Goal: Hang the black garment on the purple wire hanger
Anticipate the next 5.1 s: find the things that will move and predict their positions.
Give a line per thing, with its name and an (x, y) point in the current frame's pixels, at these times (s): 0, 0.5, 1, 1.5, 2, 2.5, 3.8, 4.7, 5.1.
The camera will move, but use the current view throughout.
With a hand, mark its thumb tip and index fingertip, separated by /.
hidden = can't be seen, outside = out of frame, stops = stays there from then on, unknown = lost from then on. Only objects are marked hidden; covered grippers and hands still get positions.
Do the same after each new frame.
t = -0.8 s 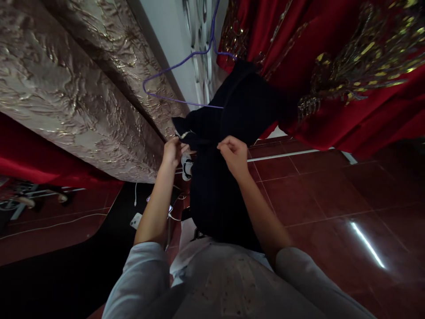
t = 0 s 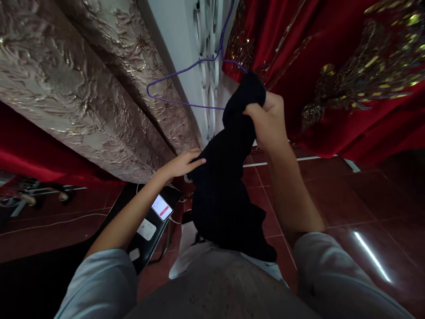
black garment: (226, 173) (218, 170) (214, 167) (225, 159) (226, 150) (225, 145) (212, 166) (223, 147) (218, 152)
purple wire hanger: (211, 75) (211, 75) (229, 76) (232, 64) (226, 57) (219, 54) (174, 106) (211, 75) (211, 75)
left hand: (207, 160)/(206, 163) (190, 160)/(189, 158) (162, 119)/(158, 127) (182, 92)/(184, 87) (186, 81)/(182, 76) (182, 74)/(178, 81) (147, 97)/(143, 76) (215, 159)/(197, 138) (212, 169)/(189, 156)
right hand: (235, 109)/(243, 115) (225, 109)/(228, 108) (238, 112)/(250, 121) (281, 111)/(289, 97) unknown

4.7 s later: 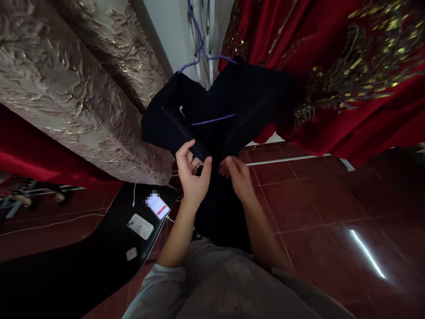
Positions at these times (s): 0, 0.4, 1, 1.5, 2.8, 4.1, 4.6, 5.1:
black garment: (218, 146) (213, 151) (213, 148) (213, 157) (215, 176) (212, 170) (217, 146) (215, 149)
purple wire hanger: (205, 75) (205, 75) (205, 75) (205, 75) (205, 75) (206, 79) (199, 64) (196, 62)
left hand: (209, 158)/(192, 137) (207, 168)/(184, 155) (215, 165)/(214, 165) (211, 106)/(210, 102) (184, 135)/(184, 139) (165, 103)/(165, 85) (158, 85)/(148, 77) (166, 74)/(157, 79)
right hand: (221, 158)/(215, 166) (215, 165)/(215, 174) (221, 118)/(219, 134) (214, 90)/(217, 113) (226, 156)/(230, 156) (238, 116)/(237, 110) (276, 86)/(274, 92) unknown

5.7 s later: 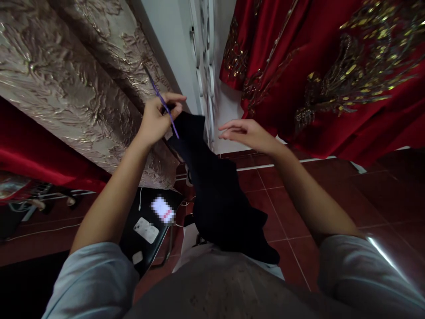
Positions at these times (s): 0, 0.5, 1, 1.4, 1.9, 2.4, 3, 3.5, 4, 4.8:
black garment: (219, 191) (214, 183) (212, 161) (213, 159) (219, 149) (216, 147) (216, 162) (222, 166) (223, 189) (217, 185)
purple wire hanger: (166, 108) (197, 122) (212, 78) (216, 81) stops
left hand: (187, 108)/(184, 99) (191, 123)/(190, 109) (180, 141)/(173, 135) (184, 158)/(178, 151) (218, 175)/(221, 173) (215, 168)/(218, 169) (211, 103)/(209, 103) (185, 133)/(184, 137) (226, 140)/(235, 141) (164, 151)/(165, 149)
right hand: (225, 136)/(219, 131) (223, 142)/(229, 111) (245, 118)/(255, 68) (216, 157)/(221, 154) (219, 168)/(224, 181) (223, 113)/(221, 129) (216, 125)/(218, 134) (219, 147)/(220, 155) (216, 152)/(215, 151) (231, 122)/(232, 127)

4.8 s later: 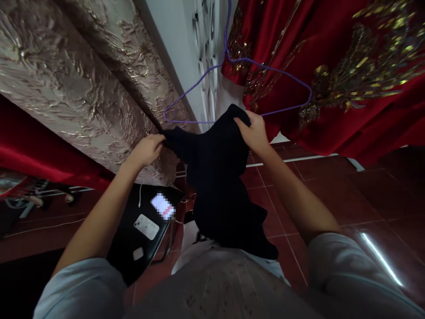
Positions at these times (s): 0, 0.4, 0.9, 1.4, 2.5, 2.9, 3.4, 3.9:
black garment: (219, 182) (220, 171) (235, 146) (230, 150) (214, 175) (223, 153) (223, 158) (221, 147)
purple wire hanger: (232, 82) (235, 78) (218, 59) (215, 64) (176, 119) (194, 68) (204, 78) (210, 78)
left hand: (165, 147)/(166, 145) (191, 100)/(186, 95) (183, 80)/(178, 75) (173, 91)/(168, 89) (165, 108)/(159, 97) (199, 146)/(199, 124) (203, 150)/(200, 136) (218, 163)/(219, 161)

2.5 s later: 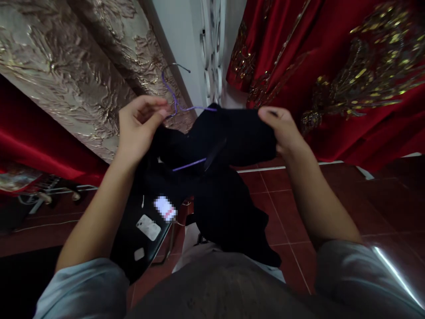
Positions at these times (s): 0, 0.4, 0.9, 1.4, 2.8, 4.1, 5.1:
black garment: (216, 177) (225, 157) (225, 162) (223, 151) (220, 158) (221, 197) (215, 177)
purple wire hanger: (181, 124) (199, 78) (208, 88) (214, 88) (214, 88) (214, 88) (217, 91)
left hand: (172, 114)/(167, 104) (201, 149)/(202, 129) (205, 153)/(203, 140) (219, 166)/(221, 164) (208, 103)/(204, 107) (217, 137)/(217, 137) (174, 116)/(167, 108)
right hand: (254, 107)/(255, 118) (297, 58)/(288, 87) (300, 101)/(286, 110) (225, 165)/(221, 177) (217, 126)/(223, 137) (207, 157)/(213, 151) (230, 122)/(236, 130)

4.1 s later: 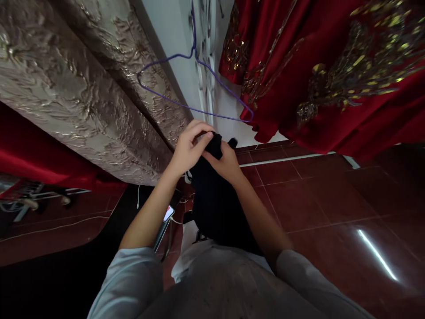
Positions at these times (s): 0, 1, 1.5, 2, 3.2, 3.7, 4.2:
black garment: (218, 195) (211, 174) (219, 148) (217, 144) (211, 146) (215, 164) (217, 148)
purple wire hanger: (194, 78) (211, 82) (202, 69) (203, 65) (241, 58) (212, 82) (214, 77)
left hand: (213, 131)/(212, 132) (164, 110)/(156, 101) (167, 90)/(161, 85) (168, 95)/(163, 94) (162, 134)/(185, 137) (189, 157)/(186, 156) (197, 171)/(186, 161)
right hand: (203, 153)/(209, 147) (226, 115)/(231, 124) (278, 89)/(276, 88) (281, 73)/(262, 83) (248, 109)/(273, 73) (244, 123)/(255, 84) (219, 161)/(221, 172)

